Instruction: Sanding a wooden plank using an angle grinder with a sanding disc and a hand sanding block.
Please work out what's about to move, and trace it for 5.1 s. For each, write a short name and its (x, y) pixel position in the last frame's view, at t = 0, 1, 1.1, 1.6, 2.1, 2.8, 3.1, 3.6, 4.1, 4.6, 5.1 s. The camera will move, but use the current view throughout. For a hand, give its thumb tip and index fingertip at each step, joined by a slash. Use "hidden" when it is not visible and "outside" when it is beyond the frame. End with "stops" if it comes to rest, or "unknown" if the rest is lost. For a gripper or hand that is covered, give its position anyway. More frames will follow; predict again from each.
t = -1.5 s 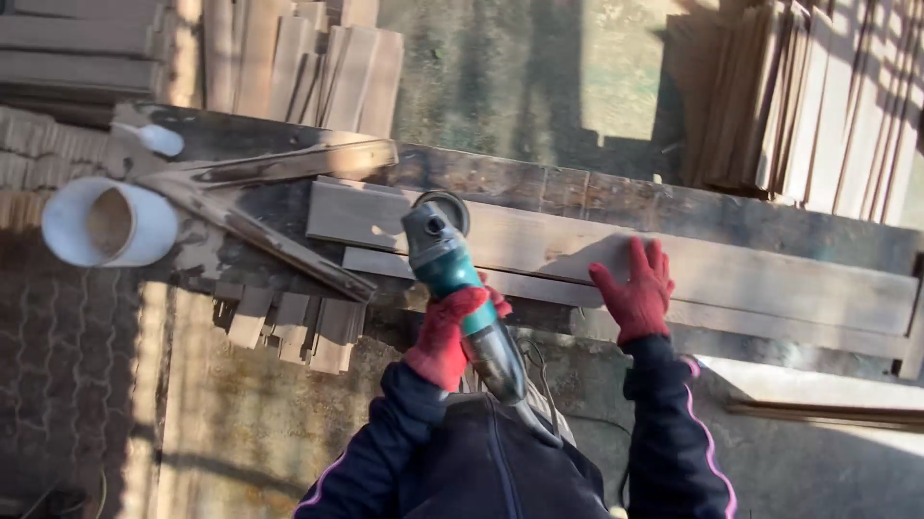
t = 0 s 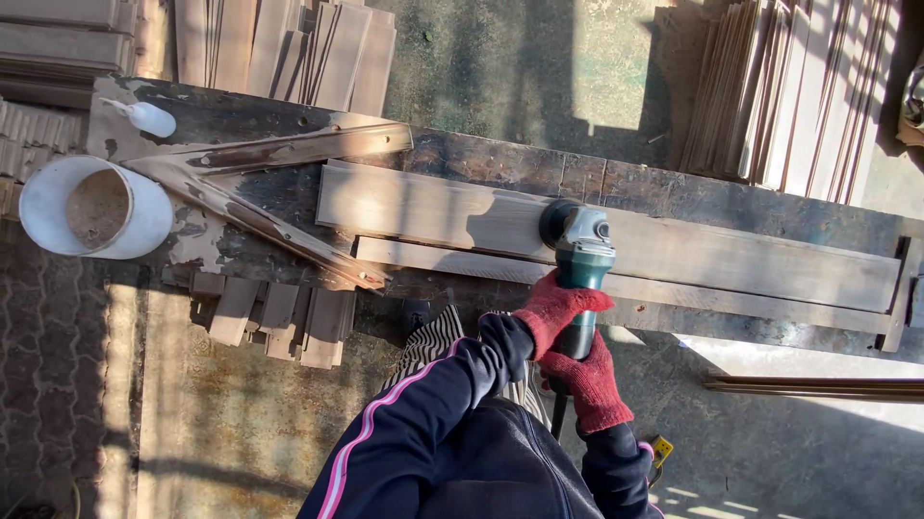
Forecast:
teal angle grinder: (580, 270) (625, 256) (634, 259) (501, 236) (514, 240) (520, 272) (431, 267) (560, 266) (465, 259) (545, 273) (544, 273)
left hand: (608, 302)/(589, 282) (657, 290)/(633, 269) (670, 291)/(643, 271) (534, 258)/(516, 245) (546, 268)/(530, 253) (551, 300)/(533, 283) (468, 285)/(454, 272) (587, 296)/(568, 278) (518, 281)/(493, 269) (579, 301)/(558, 284) (580, 298)/(559, 282)
right hand: (539, 356)/(563, 345) (583, 339)/(602, 329) (590, 340)/(608, 328) (479, 326)/(507, 298) (488, 329)/(516, 307) (484, 365)/(513, 343) (421, 363)/(448, 318) (522, 357)/(547, 338) (463, 358)/(489, 315) (508, 366)/(536, 341) (514, 366)/(538, 337)

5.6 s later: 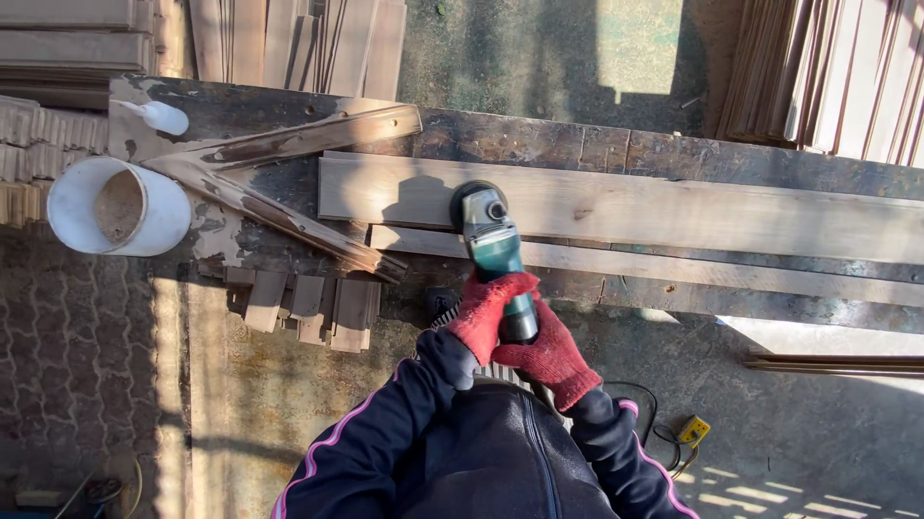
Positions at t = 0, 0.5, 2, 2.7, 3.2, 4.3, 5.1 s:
teal angle grinder: (497, 257) (471, 260) (541, 264) (467, 259) (621, 276) (634, 266) (624, 241)
left hand: (543, 276)/(521, 266) (521, 276)/(498, 264) (581, 292)/(558, 274) (516, 281)/(503, 271) (651, 306)/(628, 286) (670, 295)/(642, 279) (668, 262)/(637, 247)
right hand: (481, 359)/(511, 320) (470, 357)/(499, 313) (518, 360)/(545, 324) (478, 354)/(499, 307) (581, 363)/(608, 347) (596, 359)/(621, 338) (594, 336)/(615, 309)

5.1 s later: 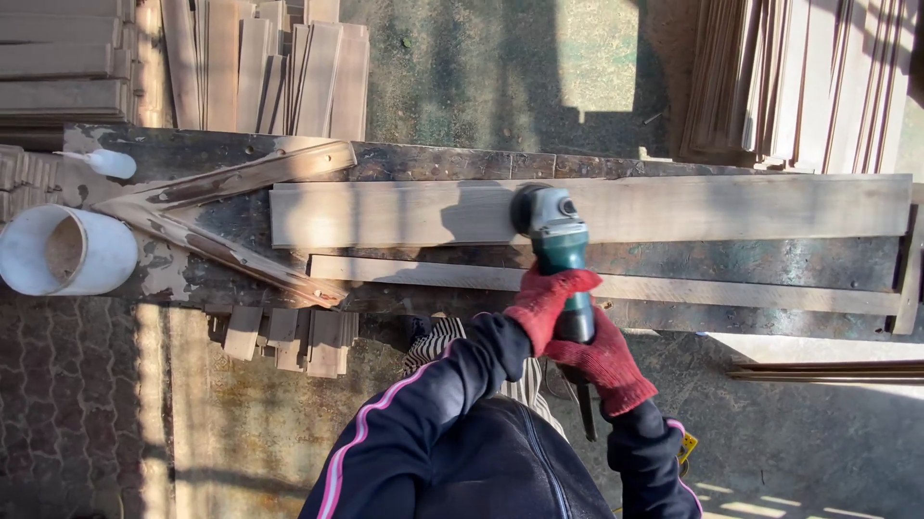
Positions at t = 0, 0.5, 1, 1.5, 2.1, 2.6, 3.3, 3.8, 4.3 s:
teal angle grinder: (560, 255) (479, 271) (429, 329) (704, 451) (884, 494) (852, 424) outside outside outside
wide wooden plank: (595, 209) (595, 209) (595, 209) (595, 209) (595, 209) (595, 209) (568, 207) (630, 213) (535, 234)
small white sanding block: hidden hidden outside outside outside outside outside outside (889, 236)
left hand: (599, 274)/(576, 260) (515, 290)/(501, 277) (475, 366)/(469, 334) (720, 470)/(731, 425) outside/(915, 492) (867, 468)/(874, 435) (654, 188)/(651, 164) (675, 203)/(679, 183) (516, 228)/(493, 204)
right hand: (535, 351)/(560, 322) (465, 368)/(490, 329) (488, 422)/(447, 375) outside/(646, 465) outside/(790, 496) (801, 493)/(773, 433) (900, 323)/(918, 328) (900, 263)/(920, 283) (834, 259)/(861, 244)

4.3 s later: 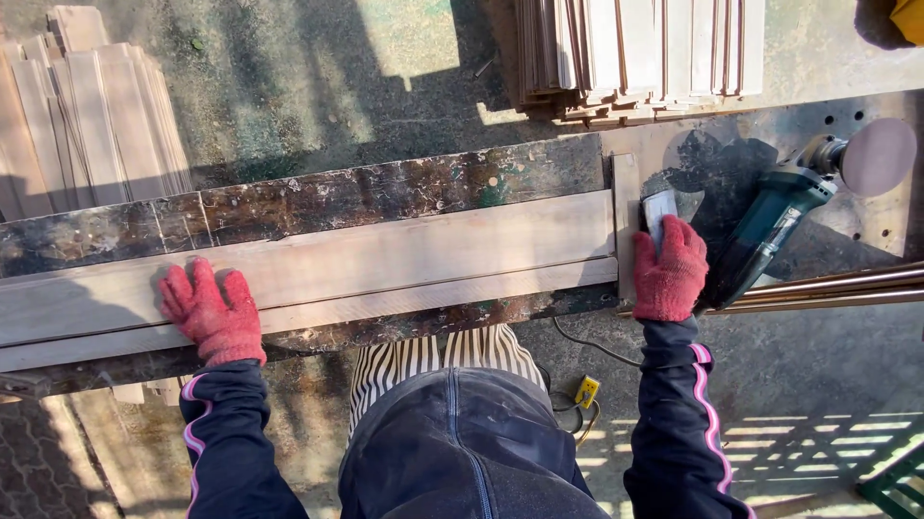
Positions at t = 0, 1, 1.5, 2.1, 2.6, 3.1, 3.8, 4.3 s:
small white sanding block: (661, 216) (440, 216) (378, 227) (302, 256) (276, 250) (295, 239) (447, 199) (508, 218)
left hand: (242, 274)/(203, 257) (255, 275)/(216, 236) (249, 273)/(210, 235) (250, 269)/(211, 231) (252, 271)/(215, 231) (252, 272)/(214, 232) (243, 268)/(205, 231) (241, 267)/(205, 233)
right hand: (637, 238)/(667, 216) (436, 248)/(461, 218) (390, 257)/(410, 228) (318, 289)/(336, 248) (291, 289)/(302, 241) (310, 286)/(333, 241) (439, 248)/(469, 212) (488, 248)/(524, 231)

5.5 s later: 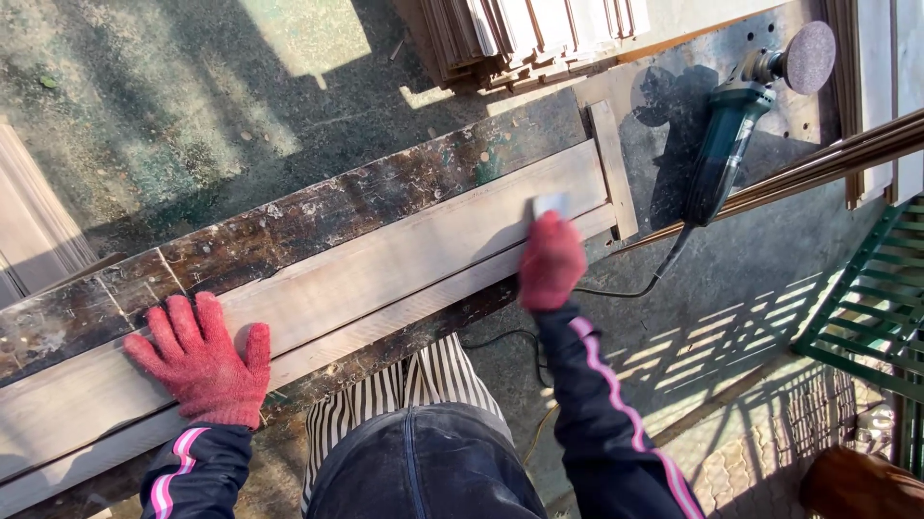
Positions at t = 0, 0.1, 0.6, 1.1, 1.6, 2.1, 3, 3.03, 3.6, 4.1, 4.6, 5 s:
small white sanding block: (549, 211) (482, 246) (516, 223) (594, 184) (546, 220) (601, 187) (335, 276) (335, 276) (447, 231) (438, 236) (426, 230) (192, 333)
left hand: (261, 327)/(205, 297) (261, 326)/(205, 295) (261, 325)/(203, 296) (260, 322)/(203, 295) (261, 325)/(203, 296) (264, 325)/(205, 298) (294, 320)/(237, 285) (294, 320)/(237, 284) (226, 422)/(121, 404) (199, 448)/(112, 413) (201, 439)/(112, 404) (208, 430)/(126, 389)
right hand: (536, 228)/(544, 223) (489, 256)/(495, 241) (513, 236)/(516, 224) (568, 204)/(574, 209) (537, 225)/(541, 230) (576, 200)/(580, 210) (357, 290)/(354, 272) (356, 290)/(352, 273) (438, 264)/(442, 245) (392, 274)/(429, 233) (378, 274)/(414, 230) (205, 395)/(209, 323)

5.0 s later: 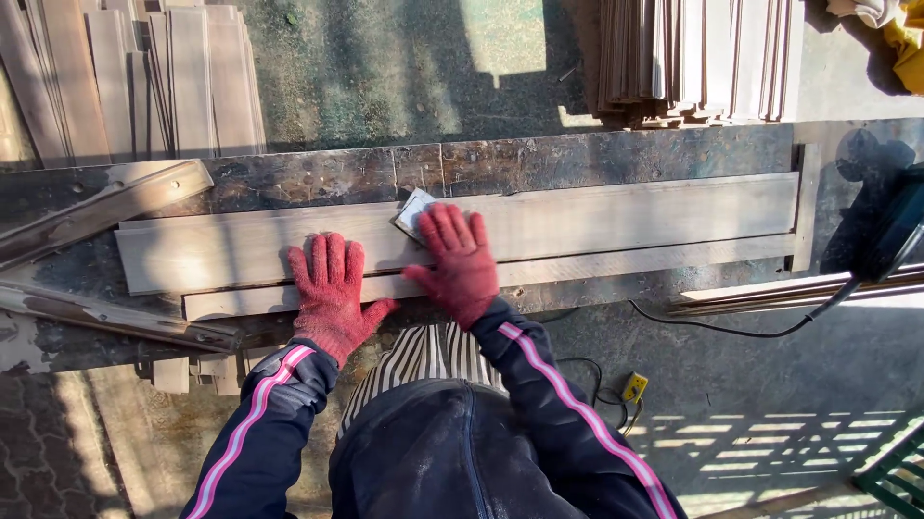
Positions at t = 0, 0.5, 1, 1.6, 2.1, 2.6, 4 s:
small white sanding block: (419, 215) (563, 181) (595, 198) (574, 198) (665, 197) (577, 233) (560, 189)
left hand: (391, 306)/(354, 245) (399, 309)/(355, 248) (394, 306)/(354, 246) (394, 308)/(355, 246) (397, 303)/(360, 239) (424, 298)/(376, 225) (413, 299)/(372, 233)
right hand: (407, 272)/(435, 211) (545, 219)/(551, 191) (561, 215)/(575, 201) (547, 216)/(561, 205) (635, 211)/(642, 201) (577, 264)/(573, 238) (566, 212)/(575, 193)

